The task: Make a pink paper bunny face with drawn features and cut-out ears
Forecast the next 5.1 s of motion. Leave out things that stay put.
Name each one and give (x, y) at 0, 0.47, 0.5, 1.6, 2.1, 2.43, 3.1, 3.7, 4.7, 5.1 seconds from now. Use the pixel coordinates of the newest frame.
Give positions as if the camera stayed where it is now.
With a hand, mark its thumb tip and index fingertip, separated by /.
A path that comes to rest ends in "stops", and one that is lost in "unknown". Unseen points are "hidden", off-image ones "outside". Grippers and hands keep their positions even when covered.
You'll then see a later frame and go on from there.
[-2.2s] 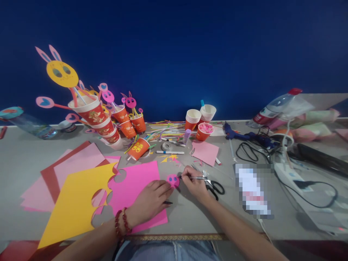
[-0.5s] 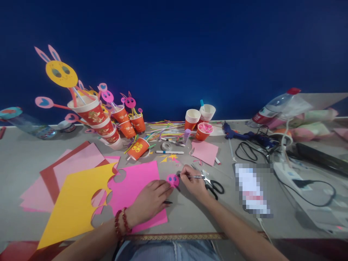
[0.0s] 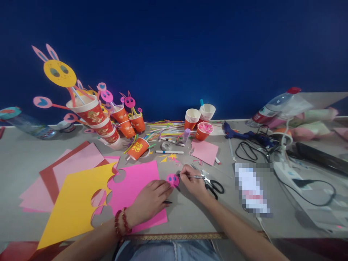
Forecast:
black pen cap: (168, 202) (168, 201) (168, 201) (168, 202) (168, 202) (161, 194) (167, 203) stops
left hand: (171, 206)/(174, 189) (170, 206)/(173, 189) (171, 206)/(174, 189) (170, 205)/(174, 189) (170, 203)/(174, 189) (164, 191)/(163, 195) (170, 202)/(174, 192) stops
right hand: (183, 174)/(184, 178) (183, 174)/(184, 178) (183, 174)/(184, 179) (182, 171)/(180, 171) (181, 172)/(180, 172) (183, 180)/(185, 182) (180, 182)/(181, 184) stops

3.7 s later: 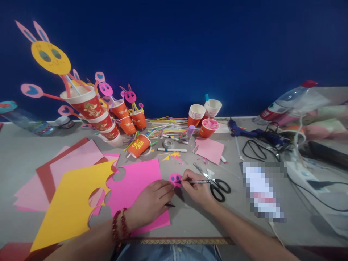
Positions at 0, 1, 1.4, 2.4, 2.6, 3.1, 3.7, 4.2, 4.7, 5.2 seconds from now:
black and silver pen: (196, 182) (197, 182) (197, 182) (198, 181) (198, 181) (197, 181) (201, 178) (204, 179) (199, 193) (198, 199)
black pen cap: (170, 205) (171, 205) (171, 205) (170, 205) (170, 205) (170, 205) (170, 204) (165, 198) (169, 196) (174, 204)
left hand: (172, 204)/(176, 194) (172, 204)/(177, 194) (172, 204)/(177, 194) (172, 204)/(176, 193) (172, 204)/(176, 193) (172, 204)/(176, 193) (172, 204)/(176, 193) (166, 196)/(170, 197) (172, 198)/(169, 198) (179, 208)/(175, 203)
right hand: (183, 181)/(186, 186) (183, 181)/(185, 186) (183, 181)/(186, 186) (185, 180)/(188, 185) (185, 180)/(188, 185) (185, 180)/(187, 184) (189, 176)/(190, 179) (191, 176)/(195, 182) (183, 195)/(186, 199) (185, 203)/(186, 207)

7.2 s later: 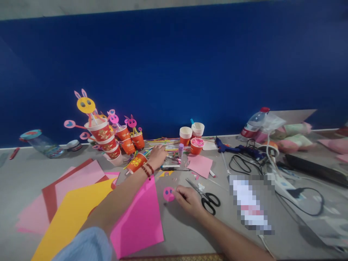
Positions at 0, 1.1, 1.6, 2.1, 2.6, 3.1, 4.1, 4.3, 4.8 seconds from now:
white marker: hidden (187, 178) (184, 182) (181, 186) stops
left hand: (167, 155)/(166, 154) (169, 186)/(169, 190) (154, 198)/(157, 200) (157, 206)/(168, 201) (157, 207)/(167, 203) stops
right hand: (173, 191)/(181, 201) (169, 181)/(174, 187) (172, 182)/(175, 186) (173, 187)/(175, 192) (172, 188)/(173, 193) (172, 189)/(173, 193) (172, 188)/(174, 192) stops

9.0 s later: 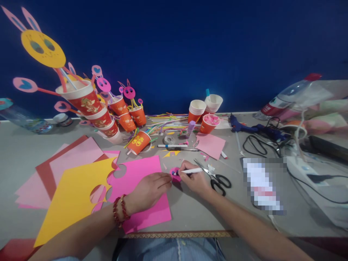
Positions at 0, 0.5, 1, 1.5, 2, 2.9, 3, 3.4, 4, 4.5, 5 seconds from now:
white marker: (190, 171) (190, 171) (191, 171) (191, 171) (192, 170) (194, 169) stops
right hand: (181, 172)/(182, 176) (181, 171)/(182, 176) (182, 171)/(184, 176) (182, 171)/(184, 176) (182, 171)/(184, 175) (183, 169)/(186, 174) (185, 166)/(186, 169) (186, 170)/(189, 173) stops

